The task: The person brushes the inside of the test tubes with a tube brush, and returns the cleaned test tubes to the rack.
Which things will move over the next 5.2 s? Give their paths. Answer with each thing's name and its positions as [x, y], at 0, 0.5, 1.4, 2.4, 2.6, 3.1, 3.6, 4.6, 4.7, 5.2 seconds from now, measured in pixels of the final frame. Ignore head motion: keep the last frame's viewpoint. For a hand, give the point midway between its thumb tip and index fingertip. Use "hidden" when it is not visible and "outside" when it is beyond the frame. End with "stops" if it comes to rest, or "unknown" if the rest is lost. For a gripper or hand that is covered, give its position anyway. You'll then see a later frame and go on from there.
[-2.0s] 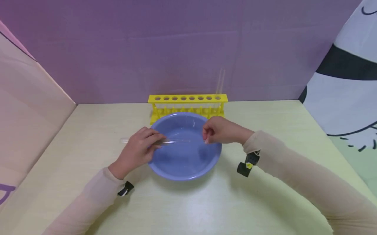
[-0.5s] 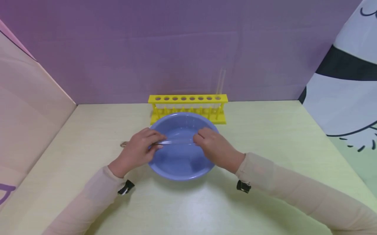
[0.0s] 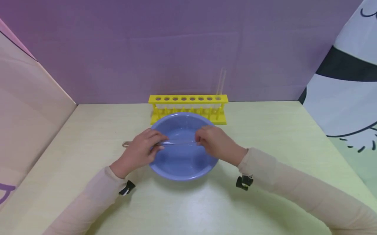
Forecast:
wire tube brush with brown bristles: [162, 143] [162, 143] [166, 140] [171, 141] [172, 141] [175, 142] [178, 142] [183, 142] [184, 142] [188, 141]
right hand: [199, 143] [199, 143] [206, 142] [211, 143] [211, 143] [215, 143] [218, 143] [221, 144] [223, 143] [229, 142]

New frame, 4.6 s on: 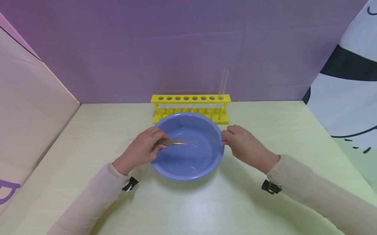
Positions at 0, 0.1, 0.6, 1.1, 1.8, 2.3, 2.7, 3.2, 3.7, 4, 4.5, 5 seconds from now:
clear glass test tube: [163, 142] [163, 142] [162, 141] [161, 142] [160, 142] [159, 141] [159, 141] [158, 141] [157, 141] [156, 142] [154, 141] [152, 141]
wire tube brush with brown bristles: [186, 142] [187, 142] [190, 141] [193, 142] [196, 143] [197, 143] [200, 144] [202, 146] [206, 145] [209, 144] [211, 143] [213, 142]
left hand: [169, 143] [169, 143] [168, 143] [167, 143] [165, 144] [164, 142] [163, 143] [163, 144] [162, 144] [162, 144] stops
right hand: [224, 144] [225, 143] [232, 142] [237, 143] [237, 147] [239, 148] [241, 149] [246, 152] [249, 149] [252, 149] [253, 147] [254, 146]

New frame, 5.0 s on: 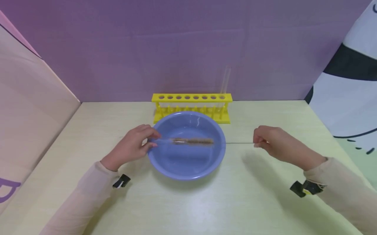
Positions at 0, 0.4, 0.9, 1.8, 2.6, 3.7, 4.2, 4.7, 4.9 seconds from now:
wire tube brush with brown bristles: [214, 142] [214, 142] [214, 142] [219, 140] [221, 139] [232, 134] [230, 133] [228, 134] [227, 135]
right hand: [256, 146] [257, 145] [258, 145] [264, 141] [267, 138] [278, 137] [276, 136] [273, 136] [273, 137]

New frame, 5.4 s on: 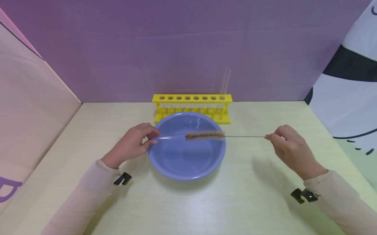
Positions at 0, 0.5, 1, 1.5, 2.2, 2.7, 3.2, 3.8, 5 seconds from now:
wire tube brush with brown bristles: [225, 136] [224, 137] [222, 140] [220, 142] [216, 143] [214, 142] [212, 142] [209, 142] [207, 141]
right hand: [269, 140] [268, 142] [263, 146] [261, 148] [257, 149] [254, 147] [251, 147] [251, 147] [249, 143]

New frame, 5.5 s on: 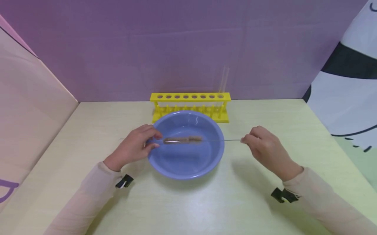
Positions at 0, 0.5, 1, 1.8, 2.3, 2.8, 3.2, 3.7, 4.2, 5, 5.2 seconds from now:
wire tube brush with brown bristles: [203, 140] [201, 141] [199, 143] [198, 144] [197, 146] [195, 146] [193, 145] [191, 145] [190, 144] [188, 140] [187, 139]
right hand: [244, 141] [243, 144] [240, 146] [239, 148] [238, 149] [235, 151] [233, 149] [231, 148] [229, 147] [225, 143] [228, 140]

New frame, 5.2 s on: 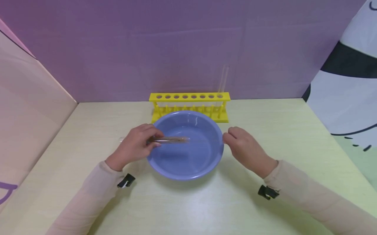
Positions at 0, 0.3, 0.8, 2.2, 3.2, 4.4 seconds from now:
clear glass test tube: [155, 140] [155, 139] [155, 139] [158, 139] [161, 140] [163, 140]
wire tube brush with brown bristles: [187, 140] [185, 138] [182, 138] [179, 139] [176, 142] [170, 140]
left hand: [163, 141] [163, 141] [163, 141] [166, 142] [169, 143] [171, 142]
right hand: [227, 140] [229, 138] [226, 138] [219, 143] [216, 146] [208, 143]

